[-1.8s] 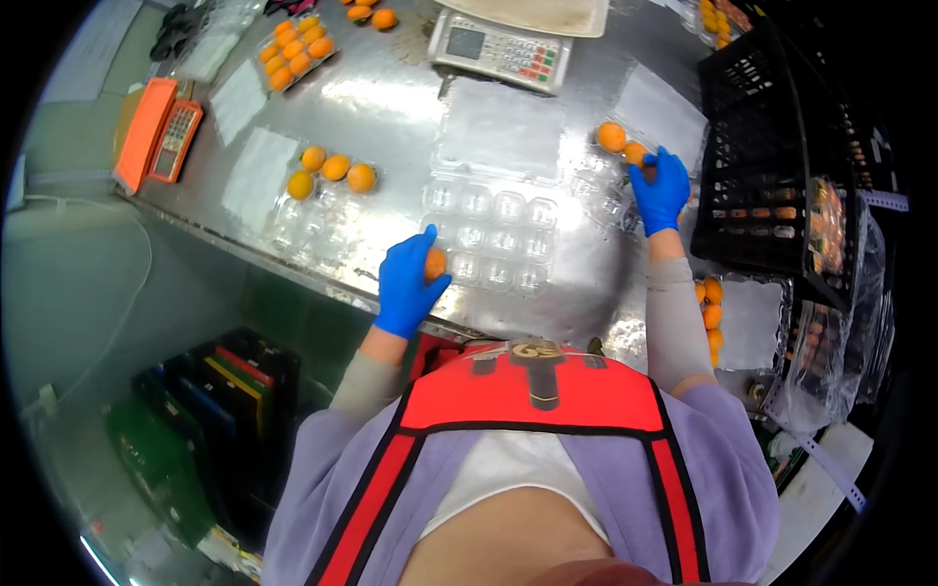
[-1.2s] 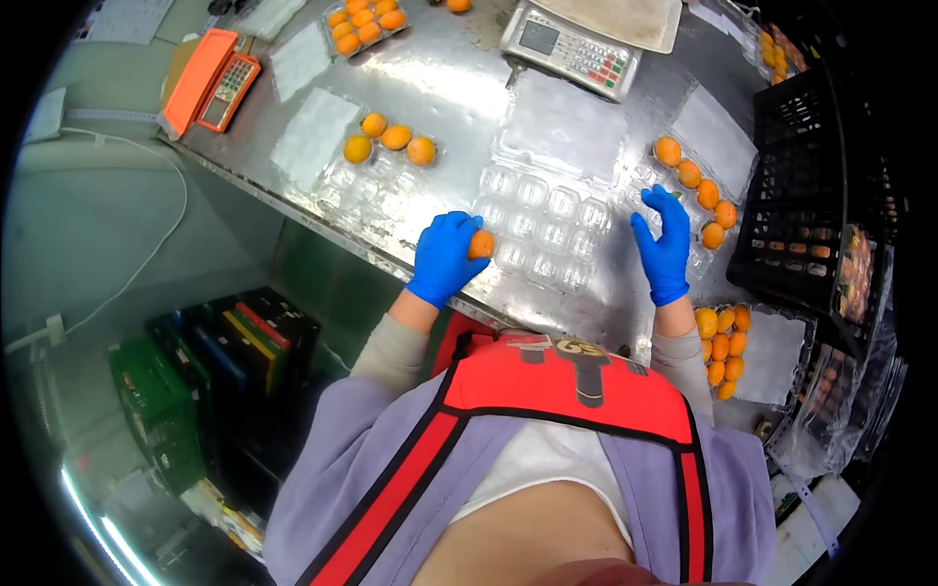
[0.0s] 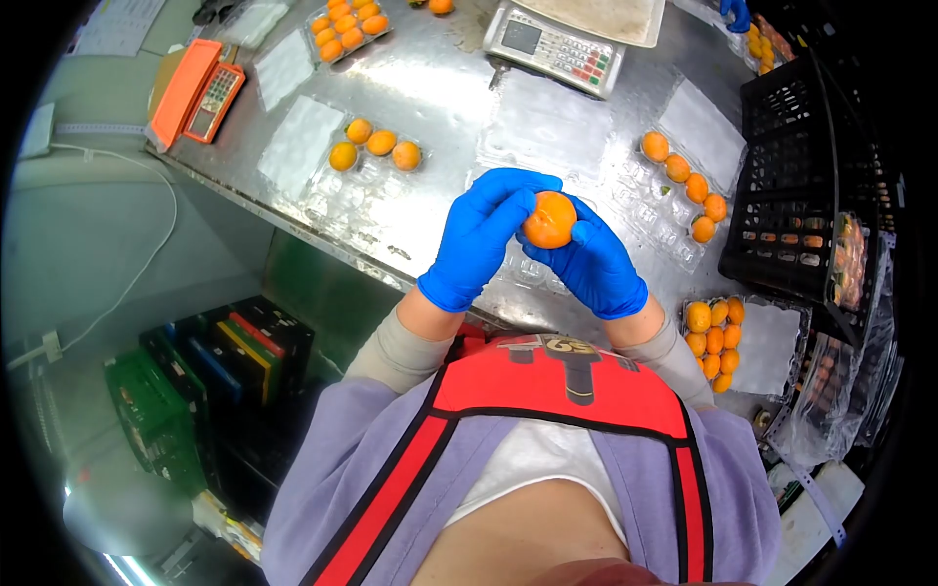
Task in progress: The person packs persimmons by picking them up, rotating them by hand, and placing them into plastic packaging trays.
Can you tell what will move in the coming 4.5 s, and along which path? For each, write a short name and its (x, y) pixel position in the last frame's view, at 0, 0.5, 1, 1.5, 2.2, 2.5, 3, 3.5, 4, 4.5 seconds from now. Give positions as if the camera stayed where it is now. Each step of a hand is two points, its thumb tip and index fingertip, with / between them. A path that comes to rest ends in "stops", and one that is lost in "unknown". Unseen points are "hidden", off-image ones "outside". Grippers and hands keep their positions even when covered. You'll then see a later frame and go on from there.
orange persimmon: (548, 220) (552, 217) (549, 212) (544, 208) (569, 214) (649, 179) (644, 159) (641, 165) (643, 169) (652, 185)
empty clear clamshell tray: (545, 161) (545, 161) (545, 161) (545, 161) (545, 161) (545, 161) (551, 174) (548, 195) (403, 180) (212, 131)
left hand: (536, 207)/(544, 182) (542, 204)/(546, 182) (553, 233)/(555, 168) (555, 246)/(552, 172) (573, 240)/(574, 176) (528, 226)/(511, 159) (493, 212)/(464, 164) (490, 229)/(488, 202) (344, 187)/(324, 159) (223, 166)/(227, 169)
right hand: (580, 225)/(535, 197) (582, 220)/(540, 195) (577, 208)/(538, 195) (578, 217)/(566, 180) (563, 238)/(570, 178) (639, 188)/(651, 163) (633, 166)/(648, 145) (641, 170)/(650, 156) (644, 170)/(656, 159) (632, 243)/(648, 220)

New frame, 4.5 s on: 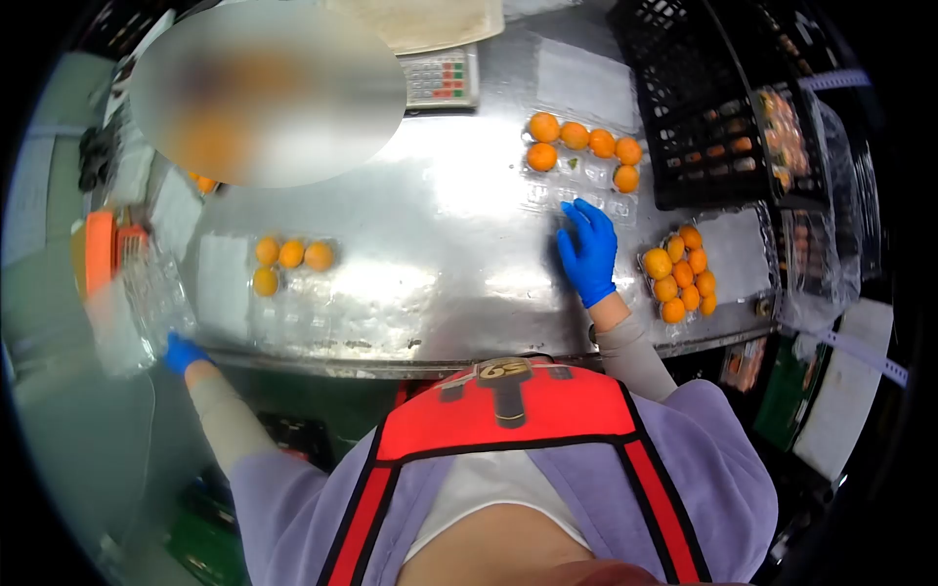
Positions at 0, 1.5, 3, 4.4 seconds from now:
orange persimmon: (542, 157) (542, 157) (542, 157) (577, 195)
empty clear clamshell tray: (142, 305) (163, 311) stops
orange persimmon: (544, 127) (544, 127) (534, 189) (556, 158)
orange persimmon: (626, 179) (626, 179) (626, 179) (617, 203)
left hand: (168, 331)/(173, 330) (519, 200)/(501, 164) (531, 200)/(529, 168) (553, 208)/(556, 181)
right hand: (563, 234)/(568, 206) (641, 293)/(650, 274) (638, 217)/(644, 198) (611, 212)/(623, 187)

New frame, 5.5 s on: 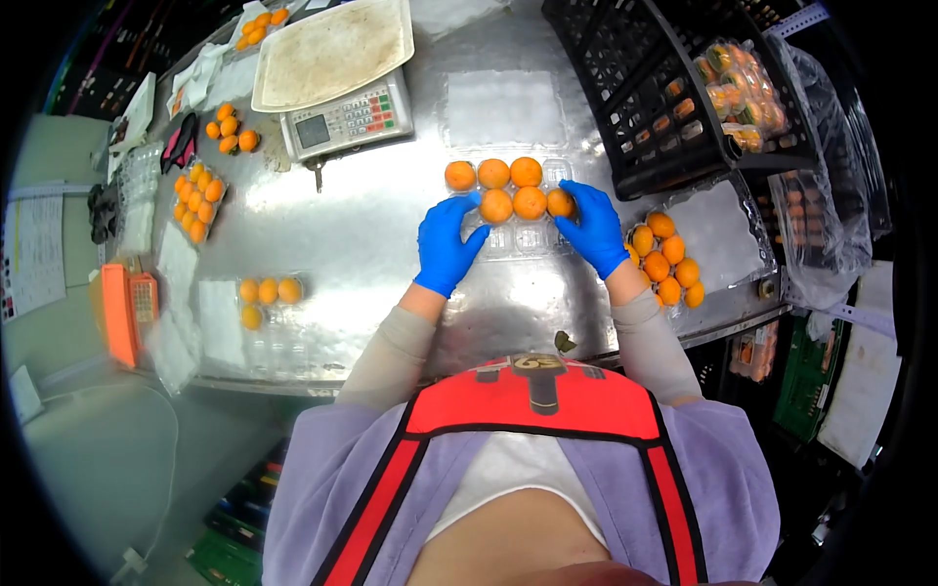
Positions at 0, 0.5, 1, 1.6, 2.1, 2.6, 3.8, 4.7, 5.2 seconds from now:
orange persimmon: (529, 204) (529, 204) (539, 189) (564, 165) stops
orange persimmon: (560, 202) (566, 171) (581, 142) stops
clear clamshell pack of twelve persimmons: (737, 82) (737, 82) (737, 82) (737, 82) (740, 82) (728, 83) (408, 270) (428, 255) (430, 255)
translucent white foam sheet: hidden hidden hidden hidden hidden hidden (405, 261) (427, 251) (429, 251)
left hand: (486, 229)/(478, 201) (469, 242)/(452, 207) (485, 233)/(464, 191) (439, 264)/(413, 225) (418, 308)/(389, 271) (427, 311)/(398, 276) (377, 317)/(344, 283) (400, 315)/(375, 275) (399, 299)/(383, 268)
right hand: (559, 216)/(564, 185) (563, 185)/(572, 154) (536, 219)/(542, 198) (769, 93)/(769, 75) (708, 113)/(689, 80) (734, 100)/(724, 68) (468, 260)/(451, 242) (487, 296)/(473, 237) (481, 282)/(475, 225)

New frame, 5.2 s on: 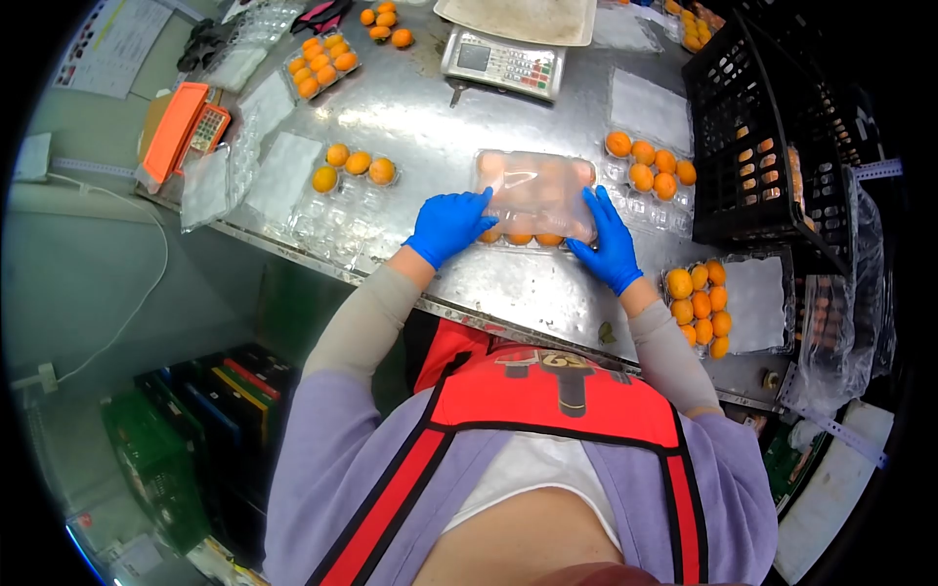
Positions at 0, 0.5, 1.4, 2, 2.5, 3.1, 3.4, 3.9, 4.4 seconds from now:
clear clamshell pack of twelve persimmons: (535, 199) (532, 193) (534, 181) (527, 189) (517, 203) stops
translucent white foam sheet: (536, 195) (534, 185) (537, 174) (531, 183) (517, 207) (511, 191) (519, 126) (527, 124) (527, 124)
left hand: (490, 223)/(490, 189) (509, 169)/(495, 147) (514, 184)/(502, 162) (526, 174)/(507, 149) (439, 115)/(396, 100) (457, 227)/(436, 205) (455, 246)/(431, 217) (474, 256)/(443, 218) (479, 240)/(458, 202)
right hand: (569, 242)/(588, 191) (576, 220)/(603, 185) (572, 230)/(590, 191) (578, 224)/(583, 208) (575, 254)/(576, 252) (564, 200)/(564, 186) (565, 103)/(572, 91) (578, 145)/(600, 131) (590, 187)/(609, 156)

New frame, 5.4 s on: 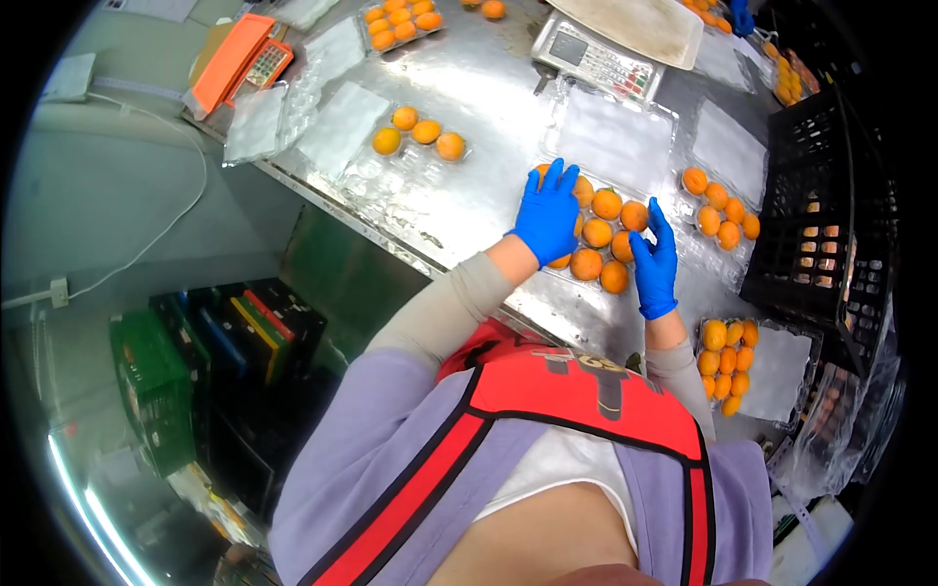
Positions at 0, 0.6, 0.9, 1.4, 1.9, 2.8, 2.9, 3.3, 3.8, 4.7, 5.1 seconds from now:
yellow-orange persimmon: (575, 224) (573, 219) (568, 212) (403, 146) (409, 153) stops
dull orange persimmon: (580, 190) (580, 190) (580, 190) (580, 190) (580, 190) (580, 187) (578, 191) (532, 235) (369, 162) stops
left hand: (570, 230)/(570, 196) (565, 232)/(569, 200) (561, 226)/(565, 187) (413, 160)/(389, 137) (415, 168)/(397, 142) (476, 186)/(459, 155) (530, 216)/(511, 166) (546, 253)/(523, 209) (383, 172)/(352, 155) (423, 172)/(413, 157) (492, 188)/(477, 156)
right hand: (632, 235)/(653, 205) (633, 236)/(652, 206) (639, 241)/(658, 210) (635, 238)/(653, 206) (631, 245)/(650, 216) (575, 208)/(581, 164) (574, 214)/(583, 166) (544, 254)/(540, 206) (584, 246)/(596, 199) (559, 191)/(545, 156) (550, 192)/(530, 153)

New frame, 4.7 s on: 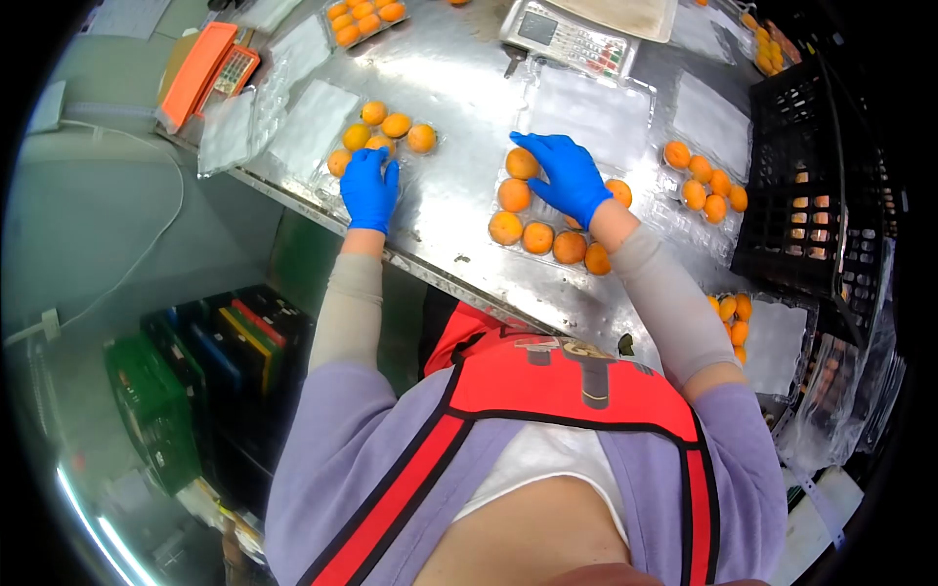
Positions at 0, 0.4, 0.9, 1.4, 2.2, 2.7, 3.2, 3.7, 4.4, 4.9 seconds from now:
orange persimmon with green calyx: (522, 163) (521, 163) (555, 160) (515, 156) (574, 179) (575, 178) (549, 168) (563, 178) (562, 176) (559, 184)
left hand: (395, 166)/(384, 151) (465, 176)/(447, 145) (549, 205)/(519, 127) (486, 154)/(528, 140) (546, 210)/(520, 148) (576, 218)/(561, 147) (526, 165)/(547, 154) (529, 157)/(579, 170) (561, 185)/(552, 152) (563, 185)/(558, 165)
right hand: (535, 174)/(518, 139) (527, 176)/(503, 137) (574, 178)/(575, 114) (583, 183)/(589, 125) (601, 185)/(569, 144) (612, 168)/(550, 169) (589, 191)/(608, 142) (556, 205)/(574, 128) (553, 200)/(580, 124) (548, 206)/(575, 125)

